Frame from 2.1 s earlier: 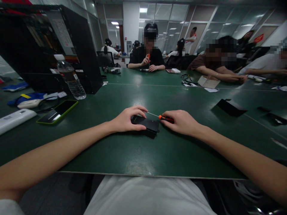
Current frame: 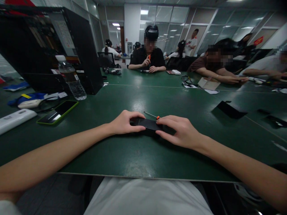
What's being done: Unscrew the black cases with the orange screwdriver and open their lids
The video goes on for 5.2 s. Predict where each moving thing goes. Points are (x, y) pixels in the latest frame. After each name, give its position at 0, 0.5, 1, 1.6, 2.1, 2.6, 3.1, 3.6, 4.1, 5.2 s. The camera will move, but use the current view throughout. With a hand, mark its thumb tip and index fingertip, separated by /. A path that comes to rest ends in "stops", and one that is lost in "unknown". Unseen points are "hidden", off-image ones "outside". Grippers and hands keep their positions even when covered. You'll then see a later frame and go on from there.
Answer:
flat black case lid: (148, 124) (148, 124) (148, 124) (148, 124) (148, 124) (147, 124) (147, 124) (147, 123) (147, 123) (138, 105)
left hand: (146, 130)/(146, 121) (146, 130)/(146, 121) (146, 130)/(146, 121) (146, 130)/(146, 121) (146, 130)/(146, 121) (146, 130)/(146, 121) (145, 130)/(146, 121) (145, 130)/(146, 121) (145, 130)/(146, 121) (134, 100)/(134, 106)
right hand: (159, 132)/(157, 125) (159, 132)/(157, 125) (159, 132)/(157, 126) (158, 132)/(157, 126) (158, 132)/(157, 126) (159, 132)/(157, 126) (157, 132)/(154, 127) (158, 132)/(152, 126) (158, 132)/(152, 126) (148, 137)/(142, 122)

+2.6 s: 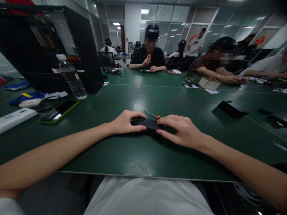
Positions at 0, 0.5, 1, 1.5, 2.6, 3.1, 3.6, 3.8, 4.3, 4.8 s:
black case with green circuit board: (148, 127) (148, 127) (148, 127) (148, 126) (146, 128) (226, 105) (239, 118) (246, 125) stops
flat black case lid: (148, 123) (148, 123) (148, 123) (147, 123) (139, 105) (147, 106) (149, 110) (154, 119) (171, 117) (265, 121)
left hand: (146, 129)/(147, 120) (146, 130)/(146, 120) (146, 129)/(146, 120) (145, 129)/(146, 120) (135, 99)/(134, 105) (143, 110)/(144, 110) (147, 112)/(147, 114) (148, 119)/(150, 121) (151, 127)/(157, 117) (150, 126)/(154, 128)
right hand: (159, 132)/(158, 125) (158, 131)/(154, 126) (159, 131)/(152, 126) (158, 132)/(153, 125) (148, 136)/(143, 122) (224, 114)/(229, 99) unknown

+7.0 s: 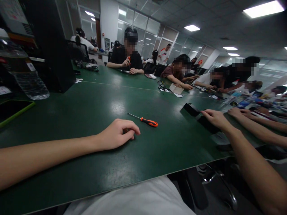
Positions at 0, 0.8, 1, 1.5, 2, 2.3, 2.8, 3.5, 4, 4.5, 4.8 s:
orange and black screwdriver: (146, 121) (146, 121) (146, 121) (148, 130) (165, 102) (156, 99) (151, 102) (152, 105) (149, 103) (150, 106) (150, 106)
black rectangular case: (190, 110) (166, 102) (145, 103) (131, 120) (135, 127) (137, 129) stops
left hand: (133, 133)/(139, 137) (132, 127)/(137, 131) (129, 120)/(134, 118) (131, 119)/(131, 113) (136, 131)/(137, 124) (138, 135)/(139, 127) stops
right hand: (200, 113)/(203, 117) (161, 106)/(160, 103) (152, 109)/(147, 111) (149, 134)/(142, 125) (169, 102)/(164, 100) (155, 99)/(152, 97) (150, 104)/(147, 102) (152, 106)/(143, 105) (148, 106)/(139, 104) (149, 105)/(140, 104) (146, 105)/(141, 102)

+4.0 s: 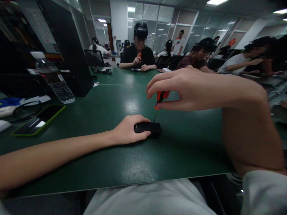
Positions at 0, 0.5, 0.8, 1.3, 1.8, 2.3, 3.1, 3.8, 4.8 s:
orange and black screwdriver: (159, 100) (161, 103) (160, 103) (161, 103) (161, 103) (156, 109) (157, 112) (153, 112) (153, 114)
left hand: (150, 133)/(151, 124) (150, 133)/(151, 124) (150, 133)/(152, 125) (150, 133)/(151, 125) (150, 134)/(152, 125) (150, 135)/(152, 125) (148, 127)/(151, 131) (148, 127)/(150, 132) (152, 134)/(153, 124)
right hand: (158, 103)/(149, 102) (159, 102)/(151, 102) (157, 102)/(151, 100) (158, 101)/(150, 99) (159, 101)/(155, 103) (157, 108)/(154, 111) (149, 103)/(146, 101) (154, 112)/(148, 106) (152, 108)/(155, 112)

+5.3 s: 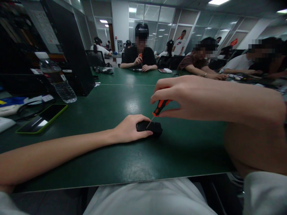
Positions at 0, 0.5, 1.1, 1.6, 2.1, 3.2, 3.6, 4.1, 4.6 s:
orange and black screwdriver: (158, 110) (157, 112) (179, 110) (184, 111) (176, 113) (175, 115) (180, 117) (170, 119) (170, 118)
left hand: (152, 134)/(152, 124) (151, 133)/(152, 125) (153, 133)/(156, 120) (156, 134)/(154, 124) stops
right hand: (159, 111)/(154, 108) (151, 112)/(163, 112) (175, 104)/(186, 112) (181, 103)/(193, 110) (173, 105)/(180, 112) (169, 109)/(178, 114) (175, 123)/(183, 114) (169, 124)/(171, 119) (167, 123)/(170, 116)

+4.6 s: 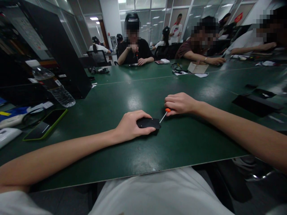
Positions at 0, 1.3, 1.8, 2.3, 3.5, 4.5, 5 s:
orange and black screwdriver: (168, 110) (159, 114) (156, 115) (155, 115) (155, 118) stops
left hand: (154, 130)/(152, 121) (149, 128)/(150, 116) (140, 129)/(142, 118) (140, 129)/(142, 118) (143, 127)/(145, 117) stops
right hand: (165, 116)/(168, 109) (159, 117)/(153, 112) (158, 116)/(151, 112) (158, 117)/(151, 115) (155, 132)/(150, 118) (154, 128)/(152, 121) (154, 128)/(152, 121)

